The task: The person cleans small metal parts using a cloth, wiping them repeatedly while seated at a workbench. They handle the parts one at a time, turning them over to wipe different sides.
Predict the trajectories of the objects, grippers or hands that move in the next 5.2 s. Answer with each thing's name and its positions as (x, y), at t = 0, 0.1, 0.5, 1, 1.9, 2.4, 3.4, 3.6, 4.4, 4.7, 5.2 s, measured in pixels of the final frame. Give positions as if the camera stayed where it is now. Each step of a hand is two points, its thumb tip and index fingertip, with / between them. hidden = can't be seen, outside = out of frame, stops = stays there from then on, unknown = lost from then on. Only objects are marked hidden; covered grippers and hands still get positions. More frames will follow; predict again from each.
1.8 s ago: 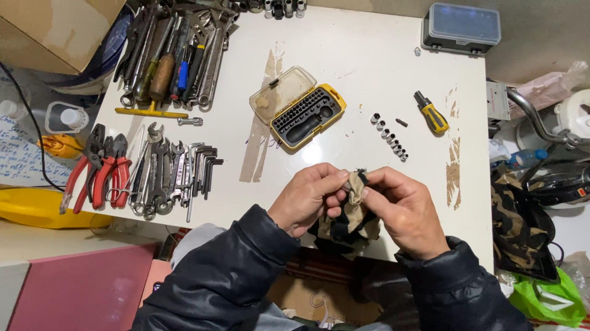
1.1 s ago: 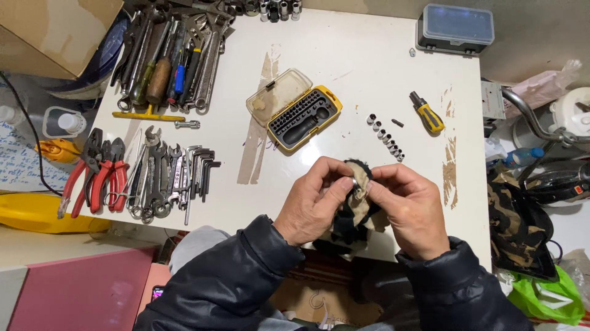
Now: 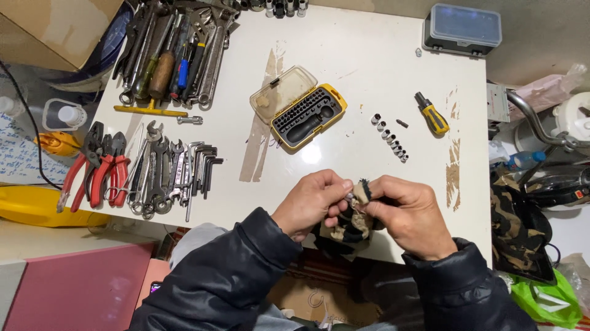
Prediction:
black and tan camouflage cloth: (351, 219) (352, 219) (358, 216) (359, 200) (350, 215) (359, 206) (355, 207) (351, 210) (351, 210) (351, 211) (354, 217)
small chrome socket: (350, 196) (351, 197) (346, 185) (340, 169) (352, 177) (358, 173) (351, 172) (351, 173) (352, 179) (355, 183) (360, 189)
left hand: (349, 183)/(350, 192) (351, 184)/(351, 193) (355, 186)/(355, 187) (337, 161)/(344, 158) (352, 174)/(353, 164) (353, 174)/(353, 168) (346, 169)/(351, 174) (351, 174)/(351, 172) (349, 172)/(353, 176) (352, 173)/(354, 185) (353, 180)/(354, 183)
right hand: (359, 206)/(362, 206) (358, 207)/(360, 208) (364, 199)/(371, 199) (388, 167)/(390, 164) (360, 185)/(361, 174) (373, 174)/(376, 167) (368, 180)/(367, 168) (363, 181)/(363, 171) (366, 190)/(365, 178) (365, 191)/(360, 177) (366, 194)/(369, 188)

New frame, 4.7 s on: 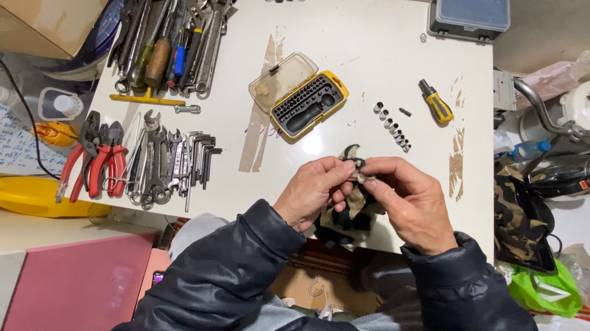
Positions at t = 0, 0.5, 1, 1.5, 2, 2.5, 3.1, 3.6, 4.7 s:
black and tan camouflage cloth: (351, 202) (354, 209) (367, 212) (358, 214) (359, 216) (363, 199) (353, 206) (358, 204) (353, 209)
small chrome socket: (356, 173) (361, 179) (368, 185) (358, 188) (360, 189) (352, 169) (354, 167) (356, 166) (357, 180)
left hand: (353, 163)/(355, 176) (353, 170)/(355, 174) (363, 181)/(365, 183) (359, 179)/(357, 186) (359, 181)/(357, 188) (349, 158)/(353, 171) (355, 165)/(355, 174) (348, 159)/(355, 165) (355, 170)/(357, 179)
right hand: (366, 182)/(361, 168) (367, 185)/(370, 179) (368, 191)/(368, 181) (370, 188)/(359, 186) (371, 184)/(362, 191) (387, 169)/(387, 161) (360, 180)/(363, 163) (374, 172)/(373, 165) (364, 187)/(365, 181)

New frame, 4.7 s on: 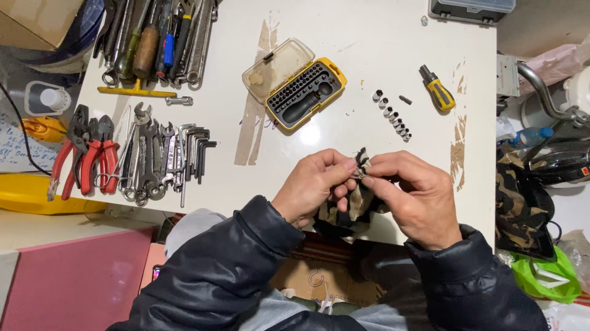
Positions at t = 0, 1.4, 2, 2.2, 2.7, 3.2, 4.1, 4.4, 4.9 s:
black and tan camouflage cloth: (353, 202) (360, 207) (362, 202) (360, 205) (370, 205) (358, 205) (366, 191) (366, 191) (369, 184)
small chrome socket: (357, 172) (363, 178) (360, 175) (360, 175) (359, 178) (359, 180) (347, 153) (354, 156) (362, 150)
left hand: (355, 162)/(357, 171) (362, 172)/(361, 180) (357, 164)/(358, 165) (356, 162)/(358, 167) (367, 177)/(365, 177) (360, 168)/(352, 178) (342, 149)/(344, 142) (346, 150)/(360, 151) (354, 156)/(357, 138)
right hand: (364, 180)/(365, 173) (371, 181)/(369, 163) (371, 175)/(371, 164) (376, 182)/(372, 168) (375, 178)/(373, 169) (372, 177)/(360, 182) (390, 160)/(387, 148) (386, 163)/(380, 147) (403, 154)/(396, 142)

